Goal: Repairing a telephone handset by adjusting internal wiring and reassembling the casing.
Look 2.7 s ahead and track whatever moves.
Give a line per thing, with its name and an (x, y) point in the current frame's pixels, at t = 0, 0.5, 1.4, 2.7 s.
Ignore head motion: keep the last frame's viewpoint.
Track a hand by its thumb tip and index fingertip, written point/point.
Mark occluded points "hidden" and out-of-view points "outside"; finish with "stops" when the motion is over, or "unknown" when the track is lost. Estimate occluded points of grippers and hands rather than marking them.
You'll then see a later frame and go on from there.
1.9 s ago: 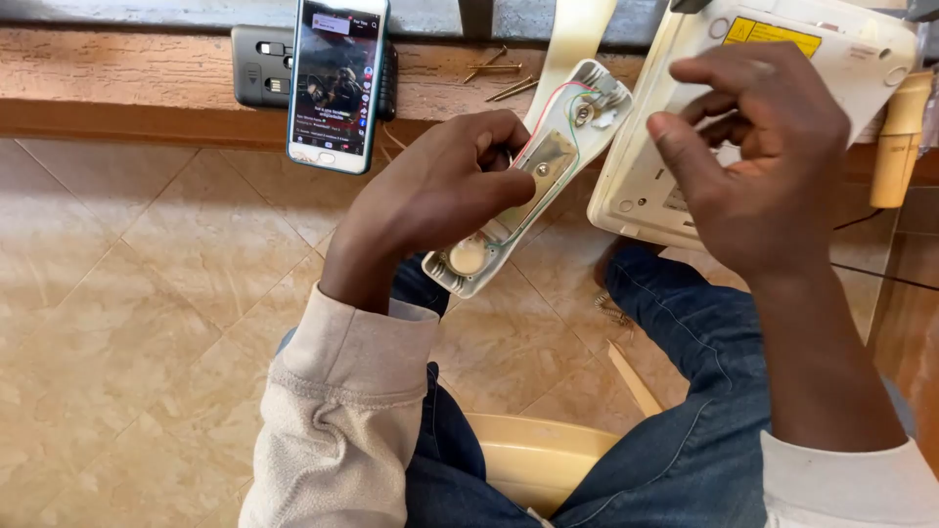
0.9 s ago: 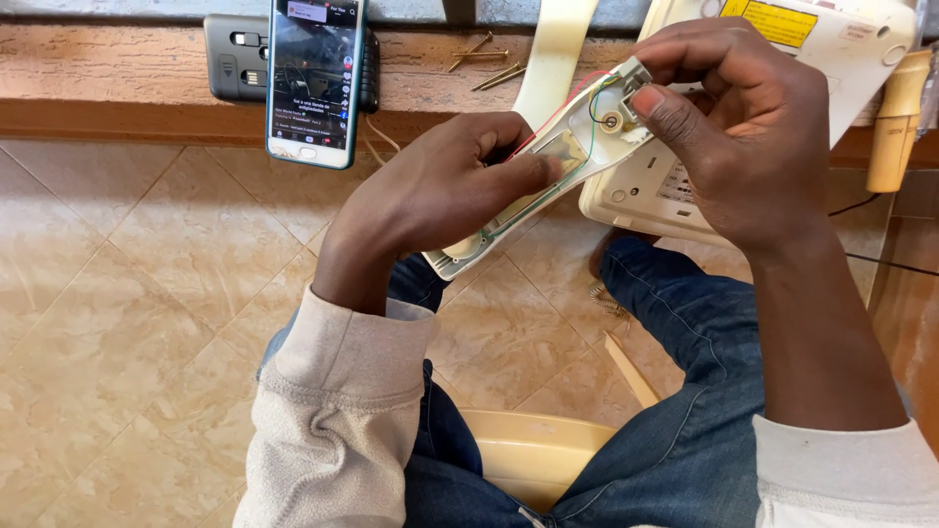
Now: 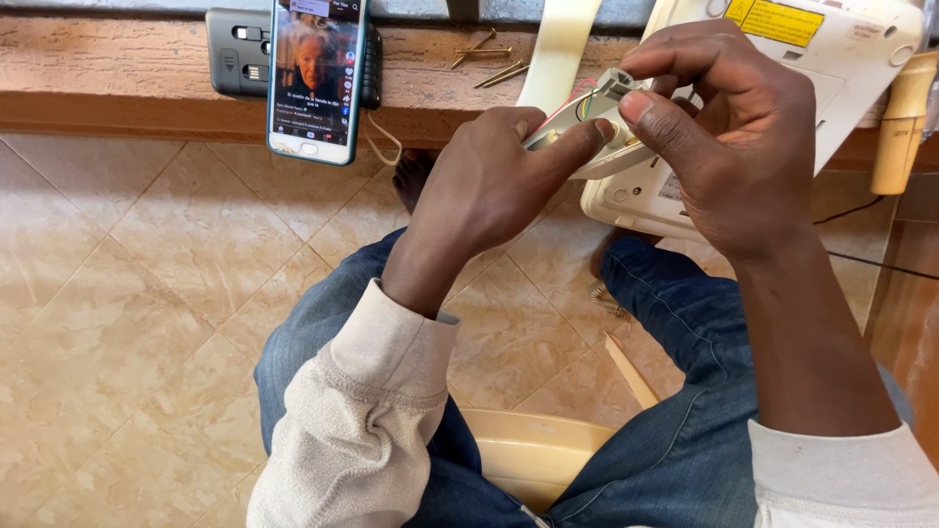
open white telephone handset shell: (565, 144) (564, 159) (616, 222) (604, 160)
small grey phone jack with coloured wires: (615, 85) (606, 29) hidden (662, 58)
left hand: (602, 127)/(520, 165) (596, 95)/(566, 183) (626, 141)/(625, 248) (603, 59)/(616, 164)
right hand: (628, 97)/(633, 71) (759, 85)/(716, 35) (735, 153)/(724, 69) (708, 50)/(683, 45)

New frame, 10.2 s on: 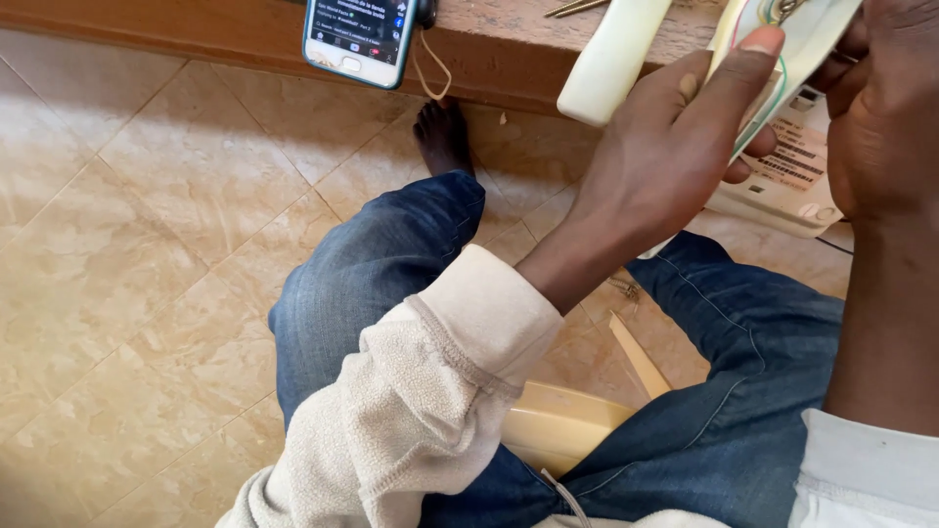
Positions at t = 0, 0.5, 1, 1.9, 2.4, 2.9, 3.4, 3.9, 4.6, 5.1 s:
open white telephone handset shell: (760, 95) (756, 94) (752, 97) (753, 95) (742, 81) (730, 38) (709, 51) (727, 70) (730, 58) (726, 76)
left hand: (768, 34)/(779, 101) (753, 7)/(749, 125) (757, 2)/(772, 106) outside/(753, 126) outside/(731, 9) (786, 10)/outside (775, 34)/outside (826, 115)/(770, 29) (838, 72)/(767, 20) (825, 85)/(819, 42)
right hand: outside outside outside/(847, 6) (830, 13)/outside (861, 17)/outside outside (858, 10)/outside (868, 2)/(918, 6) (917, 5)/(894, 25) (928, 20)/(888, 34)

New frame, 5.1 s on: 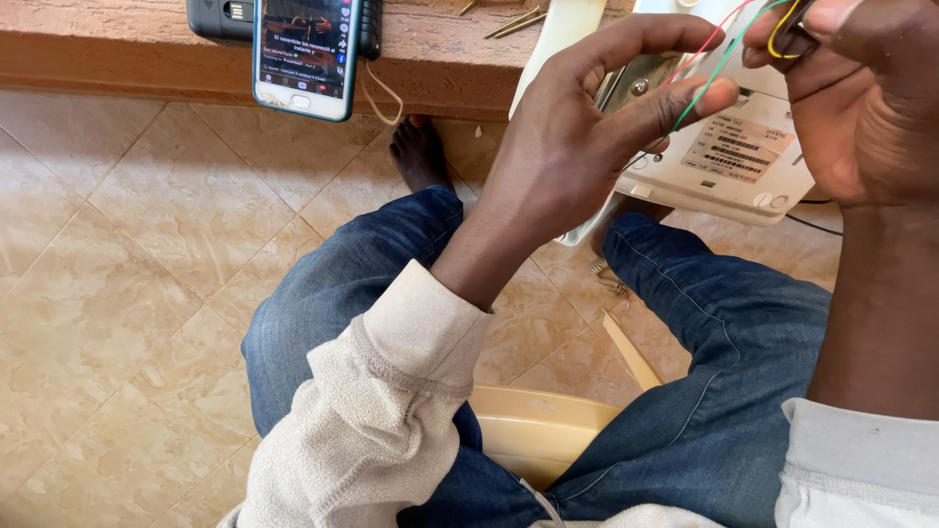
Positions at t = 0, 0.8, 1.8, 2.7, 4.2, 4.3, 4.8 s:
open white telephone handset shell: (637, 85) (633, 94) (615, 81) (619, 94) (630, 103) (629, 103) (621, 101)
small grey phone jack with coloured wires: hidden outside (729, 24) (691, 3) (697, 52) (695, 52) (689, 34)
left hand: (721, 88)/(719, 47) (693, 91)/(711, 61) (705, 63)/(701, 66) (673, 39)/(670, 43) (673, 60)/(673, 74) (674, 58)/(674, 75) (669, 57)/(681, 74)
right hand: (826, 15)/(795, 30) (788, 31)/outside (741, 48)/outside (701, 76)/(708, 43) (749, 14)/(709, 19) (750, 13)/(707, 19) (760, 13)/(742, 9)

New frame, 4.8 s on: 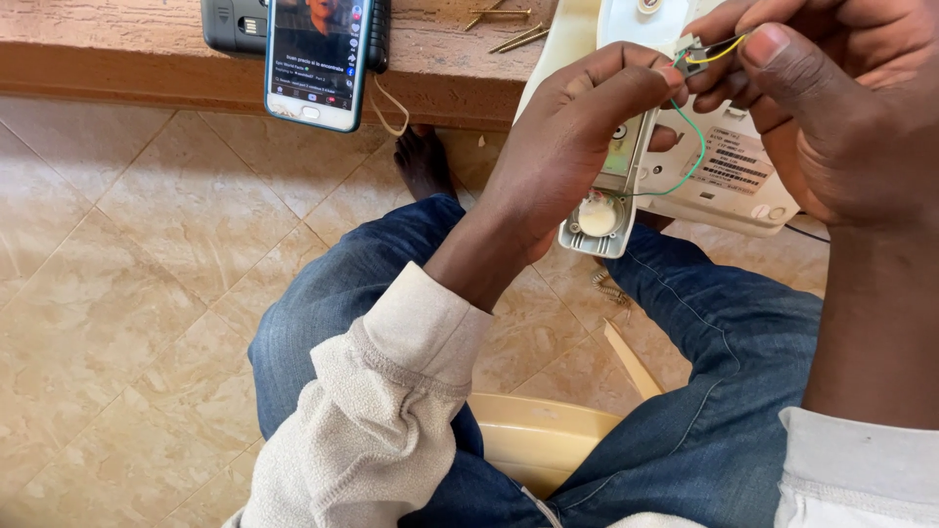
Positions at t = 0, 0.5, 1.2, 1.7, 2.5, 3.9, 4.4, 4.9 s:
open white telephone handset shell: (622, 117) (615, 117) (610, 102) (593, 88) (588, 90) (583, 86) (596, 93) (630, 105)
small grey phone jack with coloured wires: (688, 54) (689, 42) (687, 42) hidden hidden (647, 42) (656, 60) (715, 66)
left hand: (668, 77)/(680, 93) (673, 46)/(695, 91) (671, 36)/(688, 96) (664, 52)/(656, 129) (661, 59)/(687, 128) (662, 68)/(663, 83) (669, 84)/(657, 101) (701, 108)/(701, 99)
right hand: (756, 35)/(739, 31) (734, 82)/(739, 60) (724, 87)/(732, 68) (704, 77)/(714, 60) (698, 72)/(693, 58) (690, 73)/(715, 37) (705, 77)/(710, 30) (725, 70)/(726, 37)

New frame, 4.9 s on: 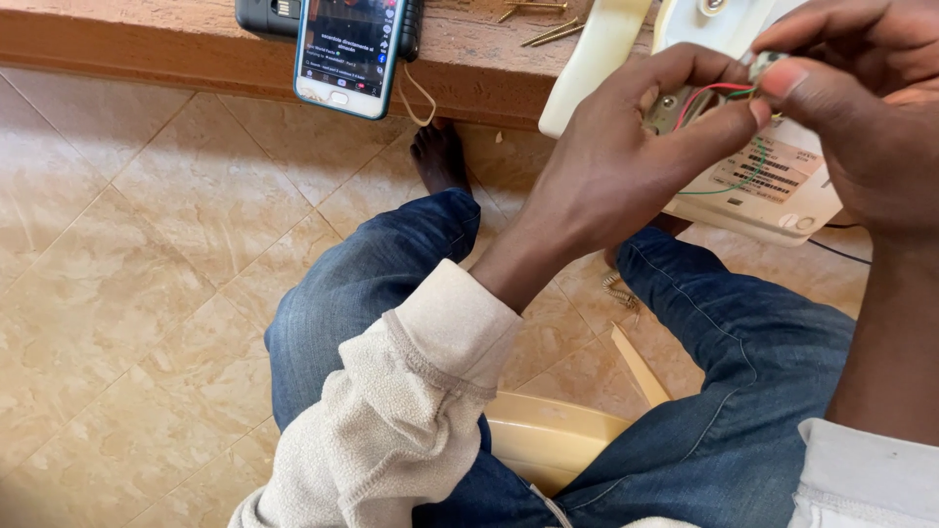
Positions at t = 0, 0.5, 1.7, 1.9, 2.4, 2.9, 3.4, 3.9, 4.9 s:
open white telephone handset shell: (678, 103) (692, 81) (682, 80) (682, 86) (684, 86) (686, 88) (680, 79) stops
small grey phone jack with coloured wires: (764, 67) (821, 30) (801, 31) (787, 42) (765, 63) (751, 75) (747, 78) (743, 83) (756, 73)
left hand: (756, 108)/(752, 100) (728, 83)/(691, 5) (680, 95)/(688, 24) (681, 90)/(687, 44) (672, 92)/(693, 56) (674, 89)/(702, 78) (712, 69)/(704, 58) (707, 72)/(699, 58) (726, 67)/(705, 56)
right hand: (770, 72)/(773, 38) (843, 43)/(811, 17) (807, 48)/(810, 11) (767, 69)/(807, 13) (736, 95)/(780, 38) (719, 104)/(772, 50) (722, 101)/(761, 50) (720, 111)/(768, 57) (737, 101)/(780, 47)

